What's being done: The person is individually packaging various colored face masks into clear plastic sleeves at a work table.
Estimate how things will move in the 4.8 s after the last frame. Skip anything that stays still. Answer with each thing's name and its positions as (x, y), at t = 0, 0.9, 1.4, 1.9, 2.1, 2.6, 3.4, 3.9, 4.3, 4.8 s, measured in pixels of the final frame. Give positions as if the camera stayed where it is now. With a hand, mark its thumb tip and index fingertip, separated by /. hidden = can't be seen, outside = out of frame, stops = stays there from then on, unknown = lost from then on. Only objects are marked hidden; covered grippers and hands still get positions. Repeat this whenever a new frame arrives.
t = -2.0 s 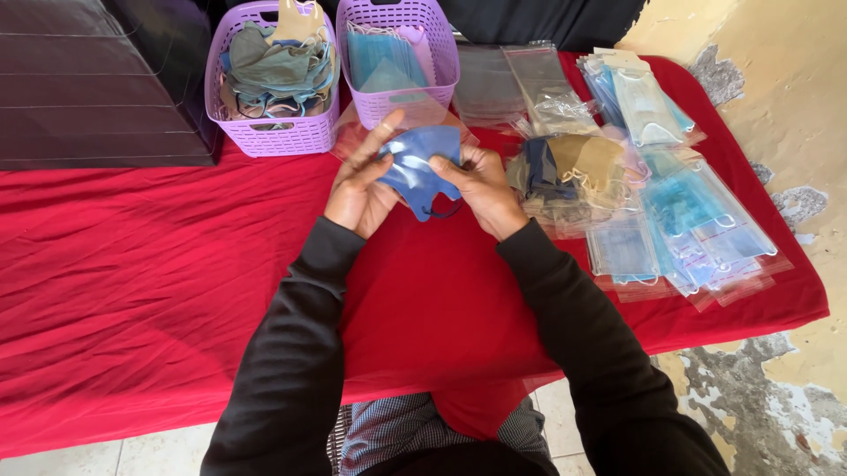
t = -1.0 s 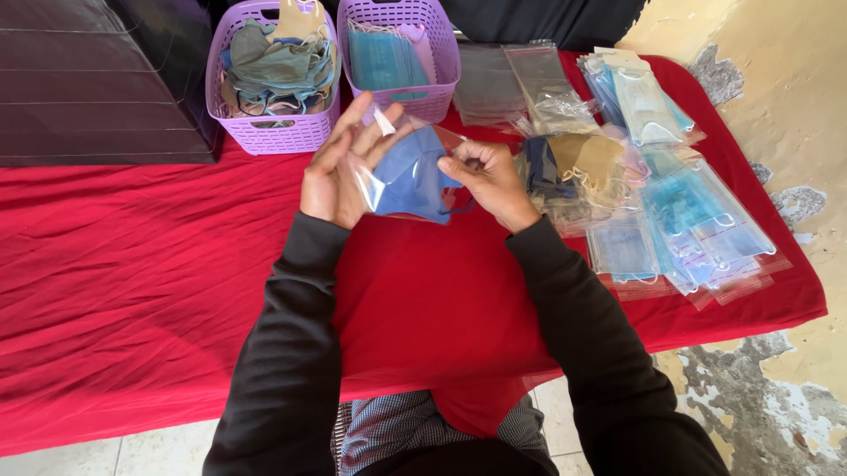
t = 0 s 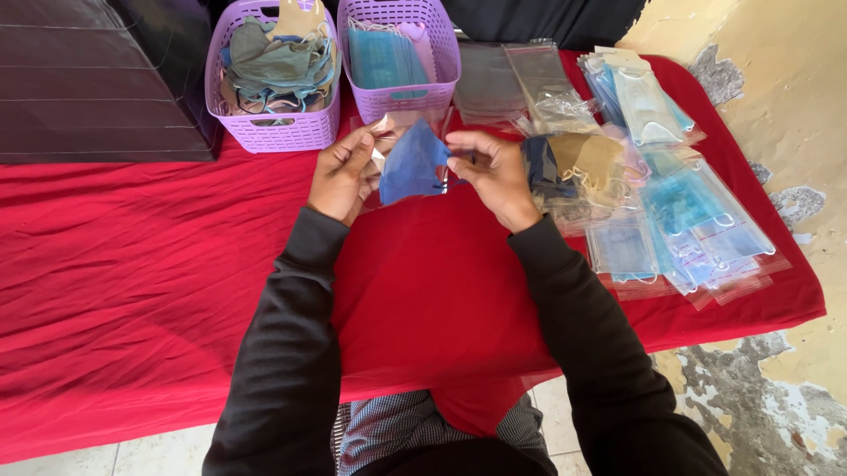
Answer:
blue fabric face mask: (412, 165) (409, 178) (404, 176) (401, 182) (399, 188) (396, 184) (394, 172) (394, 174) (399, 161) (400, 163)
clear plastic sleeve: (404, 160) (404, 173) (403, 172) (403, 178) (401, 180) (397, 177) (396, 165) (398, 167) (405, 155) (404, 159)
left hand: (370, 138)/(384, 121) (401, 169)/(380, 116) (393, 161)/(367, 112) (403, 165)/(379, 103) (406, 165)/(378, 103) (393, 165)/(362, 107) (399, 157)/(355, 92) (401, 162)/(365, 104) (393, 163)/(366, 109) (405, 172)/(379, 115)
right hand: (446, 162)/(448, 136) (436, 158)/(437, 144) (449, 166)/(432, 141) (435, 181)/(421, 158) (432, 189)/(416, 163) (434, 186)/(418, 160) (434, 186)/(415, 162) (429, 195)/(409, 166) (438, 183)/(422, 156) (430, 189)/(413, 159)

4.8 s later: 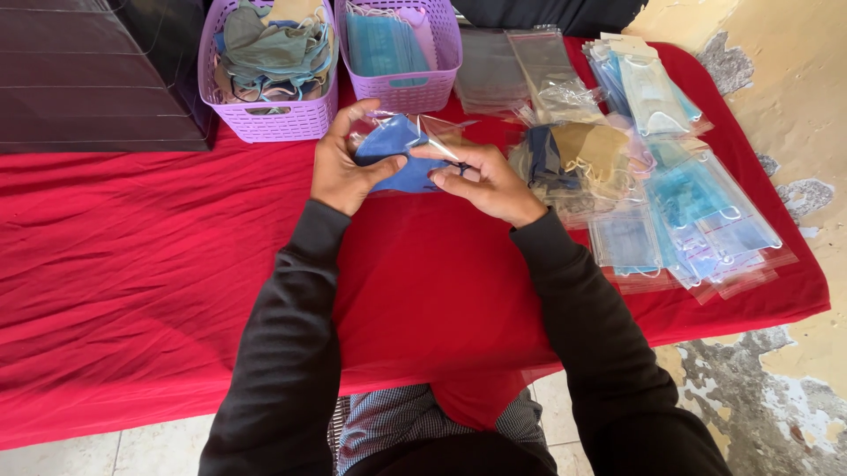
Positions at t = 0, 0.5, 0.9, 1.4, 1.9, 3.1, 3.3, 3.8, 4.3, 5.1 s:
blue fabric face mask: (400, 153) (402, 139) (402, 138) (394, 151) (384, 135) (410, 157) (416, 159) (414, 154) (410, 154) (451, 125)
clear plastic sleeve: (404, 149) (411, 136) (411, 136) (401, 146) (394, 131) (411, 152) (417, 153) (412, 148) (410, 149) (463, 121)
left hand: (405, 163)/(378, 104) (403, 167)/(382, 101) (400, 146)/(399, 137) (390, 136)/(386, 150) (375, 116)/(371, 138) (421, 154)/(422, 124) (415, 157)/(423, 141) (394, 142)/(406, 118) (383, 128)/(402, 114) (337, 117)/(387, 100)
right hand: (431, 181)/(413, 149) (444, 166)/(437, 132) (445, 164)/(434, 133) (444, 158)/(433, 135) (457, 138)/(461, 116) (445, 144)/(442, 159) (456, 141)/(441, 152) (449, 140)/(441, 124) (446, 141)/(439, 135) (502, 126)/(511, 119)

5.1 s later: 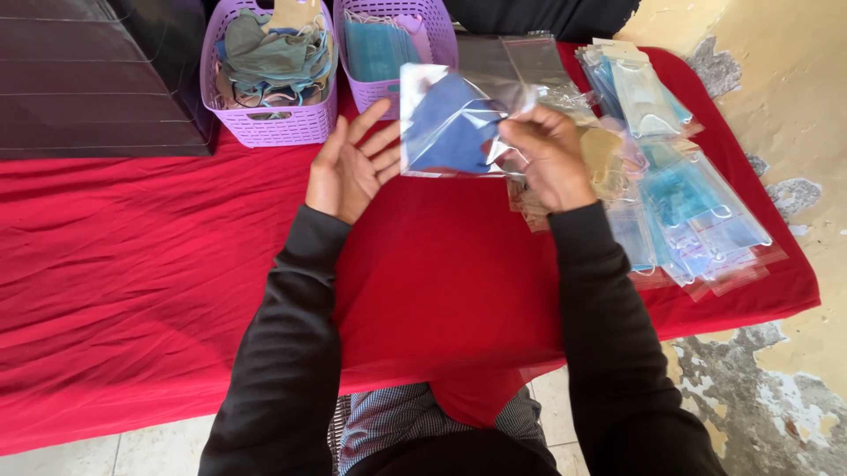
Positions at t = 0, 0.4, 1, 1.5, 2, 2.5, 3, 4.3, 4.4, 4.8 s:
blue fabric face mask: (449, 126) (583, 76) (547, 143) (557, 139) stops
clear plastic sleeve: (461, 122) (584, 70) (551, 142) (560, 139) stops
gray-green fabric face mask: (275, 57) (275, 57) (275, 57) (275, 57) (275, 57) (275, 57) (267, 38) (385, 210) stops
clear plastic sleeve: hidden hidden hidden hidden hidden hidden hidden (486, 74) (485, 69) (500, 54)
left hand: (338, 117)/(387, 102) (349, 123)/(380, 120) (389, 156)/(394, 150) (367, 166)/(369, 161) (366, 167)/(366, 157) (357, 165)/(356, 156) (356, 162)/(360, 154) (315, 157)/(315, 154) (315, 157)/(314, 154) (325, 144)/(328, 138)
right hand: (498, 126)/(507, 119) (610, 103)/(617, 91) (555, 168)/(556, 127) (447, 153)/(440, 121) (419, 183)/(412, 150) (280, 88)/(296, 84) (298, 75)/(286, 39) (489, 103)/(488, 73) (494, 104)/(503, 59) (541, 81)/(542, 53)

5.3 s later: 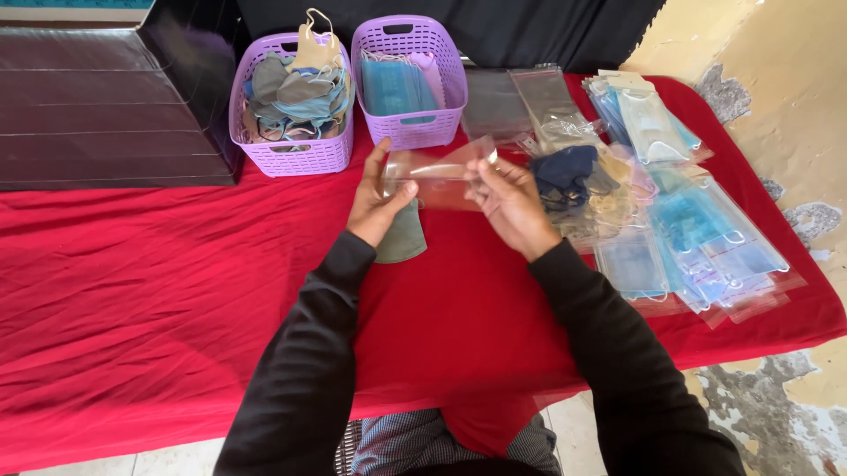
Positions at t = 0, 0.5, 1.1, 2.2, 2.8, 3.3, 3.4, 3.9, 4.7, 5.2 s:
clear plastic sleeve: (438, 176) (437, 168) (430, 169) (424, 180) (422, 189) (424, 190) (416, 188) (406, 184) (413, 184) (364, 176)
left hand: (411, 183)/(382, 137) (409, 172)/(408, 171) (406, 168)/(406, 168) (389, 168)/(399, 173) (391, 174)/(404, 166) (342, 153)/(395, 146) (360, 156)/(389, 145) (359, 174)/(384, 125) (406, 188)/(399, 130) (312, 150)/(294, 116)
right hand: (481, 166)/(475, 164) (485, 160)/(477, 167) (462, 180)/(460, 179) (460, 197)/(427, 192) (443, 207)/(415, 196) (448, 215)/(402, 190) (448, 216)/(396, 189) (425, 219)/(396, 191) (425, 226)/(396, 194) (438, 194)/(420, 182)

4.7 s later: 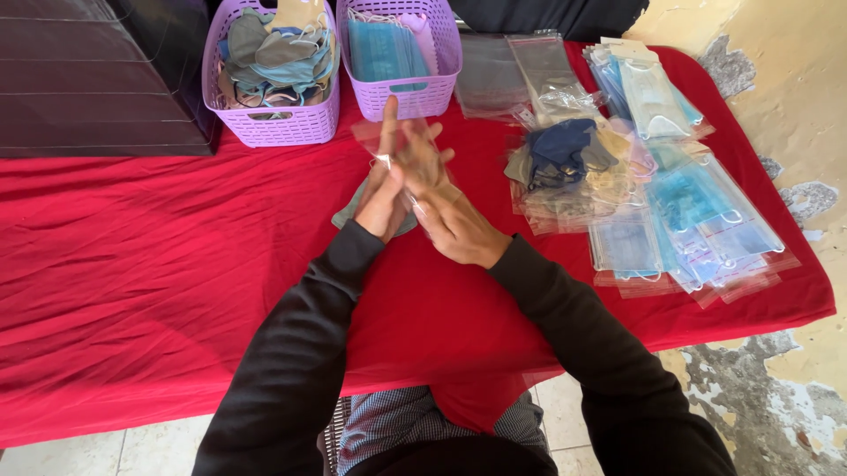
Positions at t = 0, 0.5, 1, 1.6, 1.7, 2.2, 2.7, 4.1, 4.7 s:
gray-green fabric face mask: (364, 212) (364, 212) (371, 214) (410, 196) (397, 187) (402, 149) (405, 140) (400, 115) (405, 113)
clear plastic sleeve: (402, 156) (349, 146) (340, 149) (341, 148) (337, 148) (383, 115) (387, 99) (390, 96) (397, 96)
left hand: (395, 160)/(387, 97) (291, 116)/(271, 79) (267, 117)/(267, 73) (291, 120)/(272, 77) (300, 127)/(282, 78) (362, 147)/(356, 90) (369, 141)/(372, 96) (381, 138)/(397, 120) (411, 150)/(431, 151)
right hand: (415, 201)/(383, 167) (430, 167)/(410, 154) (363, 206)/(375, 190) (409, 183)/(407, 182) (394, 175)/(409, 183) (413, 146)/(413, 155) (421, 144)/(418, 139) (429, 136)/(430, 130) (437, 132)/(436, 127)

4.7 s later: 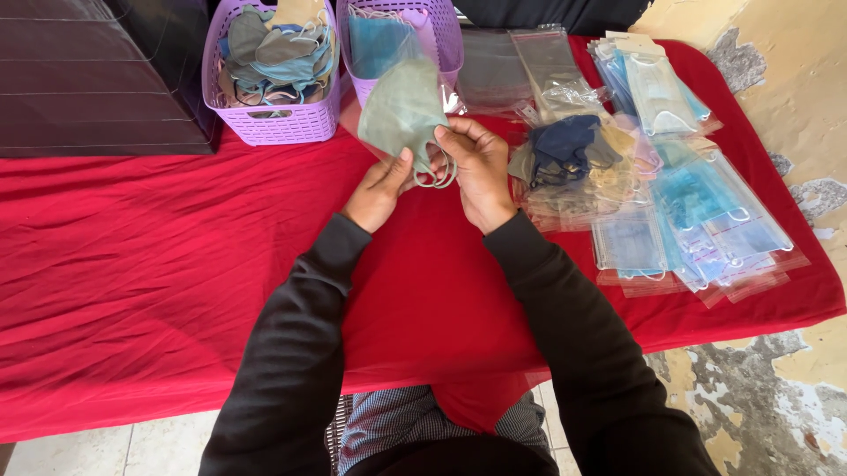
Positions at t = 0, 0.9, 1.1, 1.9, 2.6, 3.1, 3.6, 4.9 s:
gray-green fabric face mask: (402, 112) (407, 122) (409, 124) (417, 133) (398, 123) (380, 122) (378, 118) (401, 101)
clear plastic sleeve: (398, 94) (390, 104) (392, 104) (400, 108) (384, 109) (383, 104) (381, 102) (402, 95)
left hand: (412, 149)/(433, 150) (418, 154)/(426, 154) (421, 153)/(428, 147) (383, 136)/(374, 122) (368, 138)/(331, 109) (367, 124)/(350, 93) (358, 123)/(369, 101) (404, 156)/(421, 165)
right hand: (439, 131)/(438, 125) (442, 131)/(442, 124) (447, 124)/(441, 123) (434, 137)/(434, 125) (435, 138)/(441, 110) (424, 154)/(413, 119) (414, 177)/(400, 129) (419, 163)/(406, 107)

